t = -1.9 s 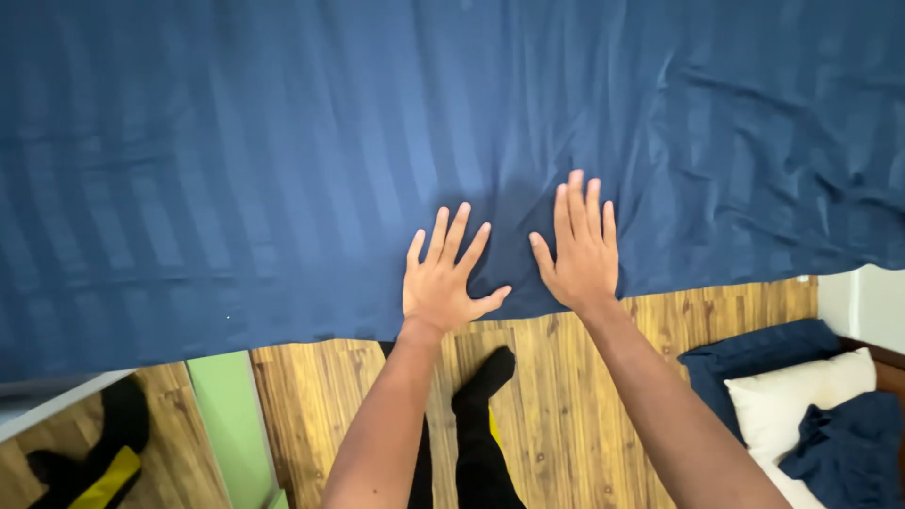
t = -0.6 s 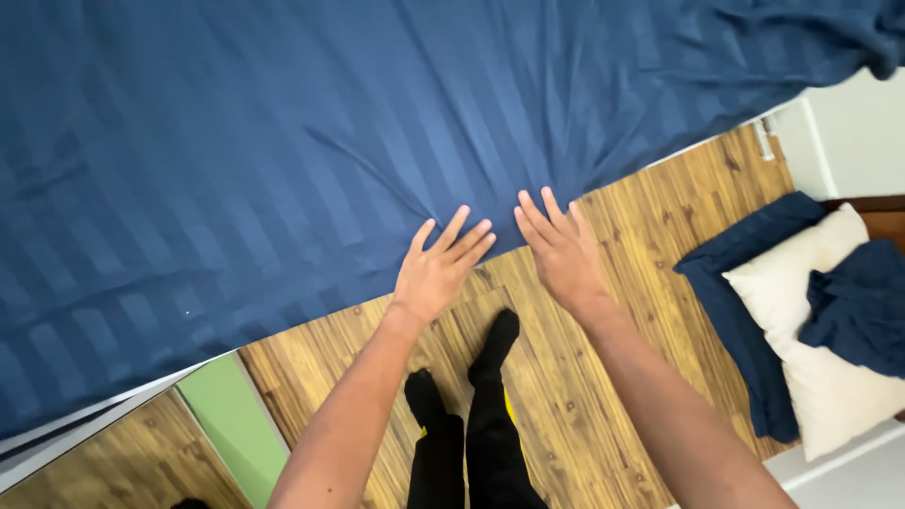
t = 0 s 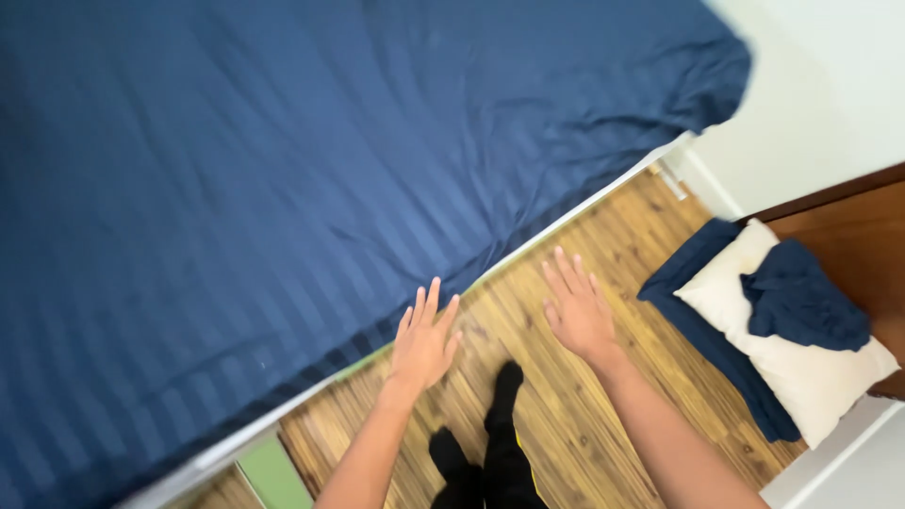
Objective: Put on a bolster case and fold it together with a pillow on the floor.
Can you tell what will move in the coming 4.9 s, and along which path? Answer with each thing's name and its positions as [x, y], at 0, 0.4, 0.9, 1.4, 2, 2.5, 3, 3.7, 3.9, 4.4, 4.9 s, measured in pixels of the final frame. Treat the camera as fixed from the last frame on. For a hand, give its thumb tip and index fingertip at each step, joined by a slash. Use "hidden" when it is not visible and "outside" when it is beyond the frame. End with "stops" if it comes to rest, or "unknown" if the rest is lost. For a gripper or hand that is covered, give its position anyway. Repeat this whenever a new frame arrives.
navy striped bed sheet: [269, 156] [269, 156] [269, 156] [269, 156] [269, 156] [269, 156] [269, 156] [269, 156] [418, 52] [419, 66] [423, 44]
left hand: [458, 336]/[455, 297] [479, 362]/[486, 317] [552, 392]/[568, 348] [606, 398]/[614, 350] [576, 349]/[568, 302] [547, 237]/[538, 199] [549, 175]/[540, 142] [555, 158]/[541, 136] [563, 139]/[548, 110] [565, 126]/[559, 109] [575, 115]/[569, 87]
right hand: [545, 304]/[544, 263] [646, 389]/[665, 345] outside/[789, 472] [789, 462]/[829, 421] [760, 363]/[783, 315] [721, 246]/[737, 203] [700, 176]/[713, 143] [640, 130]/[654, 98] [623, 116]/[642, 79] [625, 87]/[623, 73] [618, 71]/[630, 48]

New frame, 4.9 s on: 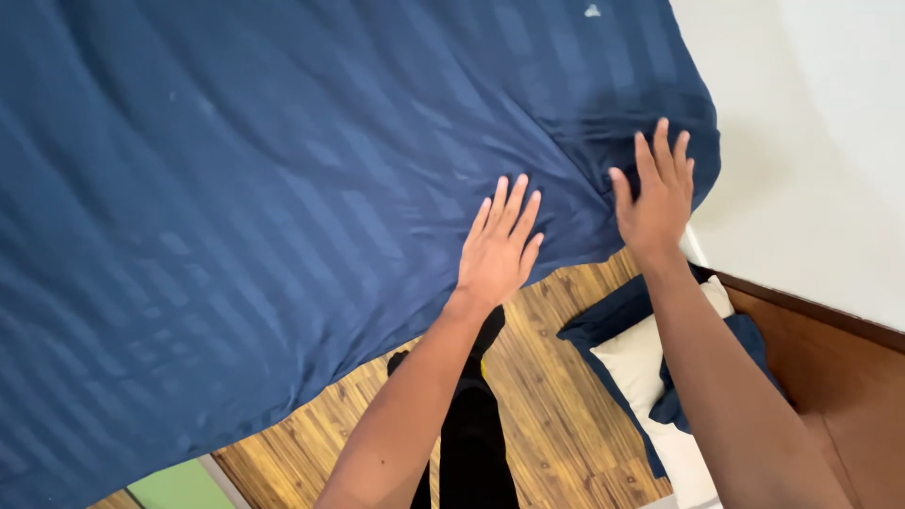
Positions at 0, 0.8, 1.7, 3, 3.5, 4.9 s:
navy striped bed sheet: [269, 163] [287, 141] [314, 171] [331, 153] [346, 139] [380, 137]
left hand: [540, 237]/[537, 193] [542, 229]/[543, 183] [559, 256]/[569, 209] [548, 235]/[559, 187] [575, 207]/[576, 148] [591, 342]/[609, 299]
right hand: [614, 171]/[638, 135] [661, 150]/[674, 126] [674, 132]/[688, 107] [613, 257]/[645, 218] [664, 264]/[711, 244] [626, 398]/[675, 378]

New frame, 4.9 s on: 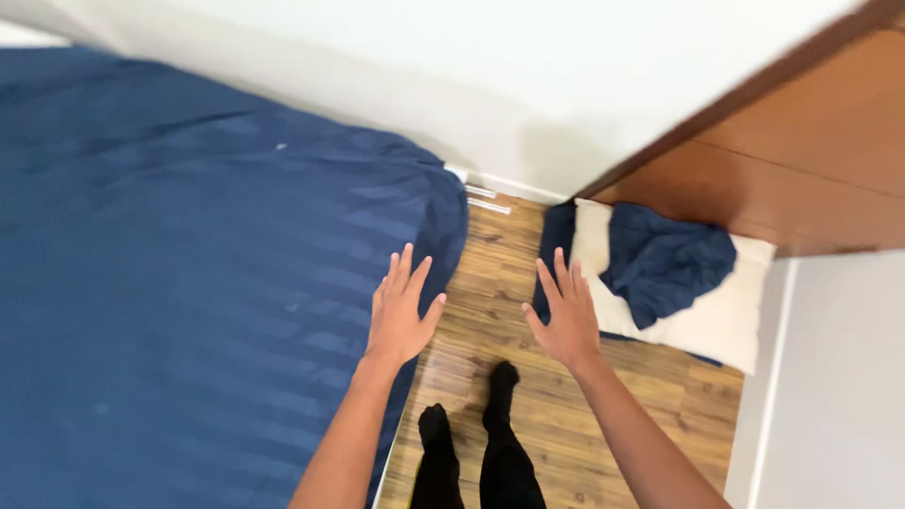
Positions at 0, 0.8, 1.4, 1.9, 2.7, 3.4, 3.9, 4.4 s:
left hand: [441, 296]/[426, 255] [499, 380]/[505, 319] outside/[604, 450] outside outside/[581, 498] outside/[588, 498] outside outside
right hand: [525, 304]/[540, 258] [713, 478]/[773, 429] outside outside outside outside outside outside

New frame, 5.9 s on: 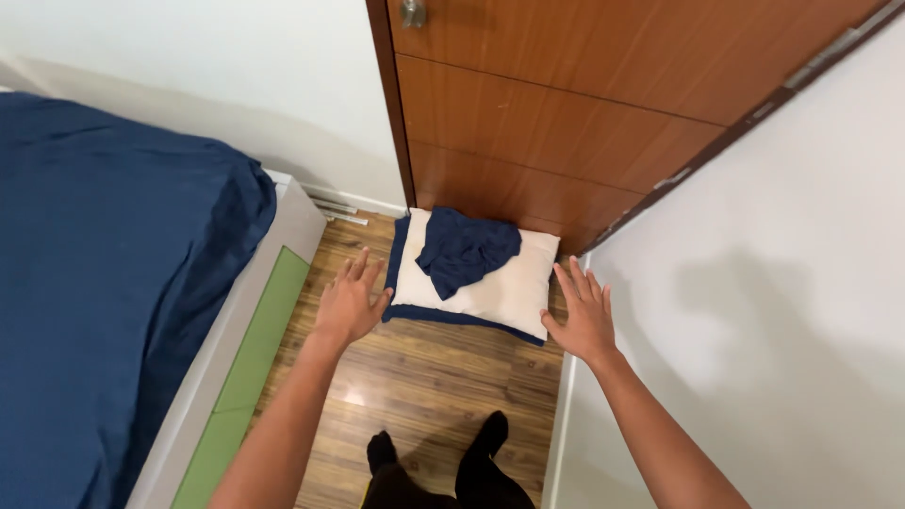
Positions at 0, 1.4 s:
left hand: [389, 294]/[382, 260] [453, 277]/[445, 241]
right hand: [543, 314]/[558, 265] [471, 267]/[479, 238]

